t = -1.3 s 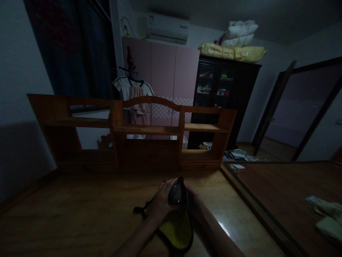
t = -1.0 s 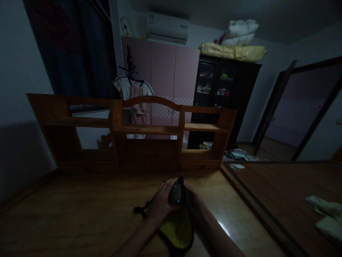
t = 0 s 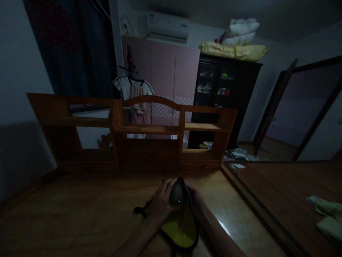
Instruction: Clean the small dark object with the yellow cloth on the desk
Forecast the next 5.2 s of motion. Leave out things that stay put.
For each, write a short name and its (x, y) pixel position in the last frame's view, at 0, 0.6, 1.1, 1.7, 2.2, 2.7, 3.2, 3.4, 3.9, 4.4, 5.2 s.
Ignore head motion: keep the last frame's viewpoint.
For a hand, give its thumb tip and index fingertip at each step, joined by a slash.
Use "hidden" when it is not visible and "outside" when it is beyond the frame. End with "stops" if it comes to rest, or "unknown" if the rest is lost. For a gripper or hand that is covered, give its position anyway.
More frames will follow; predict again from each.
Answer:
left hand: (180, 203)/(178, 180) (179, 202)/(176, 180) (179, 199)/(170, 178) (181, 204)/(175, 182) (181, 205)/(177, 183) (181, 206)/(178, 183) (181, 207)/(179, 183) (181, 207)/(179, 183) (184, 212)/(181, 186) (185, 209)/(180, 183) (182, 202)/(178, 180)

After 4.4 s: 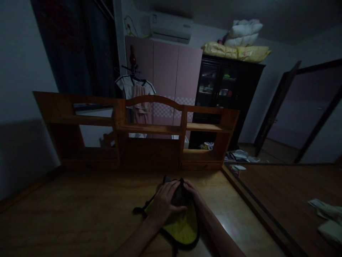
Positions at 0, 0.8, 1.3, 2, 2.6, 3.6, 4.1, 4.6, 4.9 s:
small dark glossy object: (179, 197) (178, 192) (177, 195) (178, 196) (176, 196) (176, 193) (174, 189) (177, 196) (174, 192)
yellow cloth with grey back: (179, 225) (179, 224) (178, 227) (174, 228) (173, 230) (174, 227) (175, 226) (178, 229) (179, 224)
left hand: (186, 209)/(181, 183) (184, 201)/(179, 179) (182, 207)/(180, 182) (181, 208)/(181, 183) (179, 207)/(180, 182) (179, 203)/(178, 181) (174, 197)/(173, 179) (181, 207)/(179, 184) (177, 201)/(174, 180)

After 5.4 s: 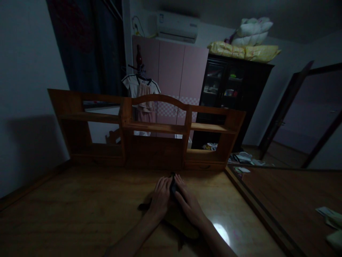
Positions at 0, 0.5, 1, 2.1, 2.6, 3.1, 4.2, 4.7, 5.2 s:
left hand: (170, 192)/(173, 179) (167, 189)/(171, 177) (165, 187)/(167, 176) (172, 194)/(176, 177) (170, 196)/(175, 178) (170, 194)/(174, 178) (179, 206)/(180, 185) stops
right hand: (178, 194)/(177, 178) (177, 196)/(172, 183) (178, 195)/(172, 186) (187, 185)/(187, 172) unknown

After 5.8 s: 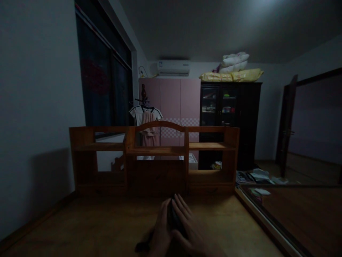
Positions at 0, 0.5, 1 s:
yellow cloth with grey back: (176, 234) (178, 249) (185, 246)
left hand: (172, 216)/(170, 201) (182, 225)/(173, 204) (180, 218)/(168, 201)
right hand: (176, 234)/(175, 203) (183, 221)/(179, 204) (194, 212)/(186, 216)

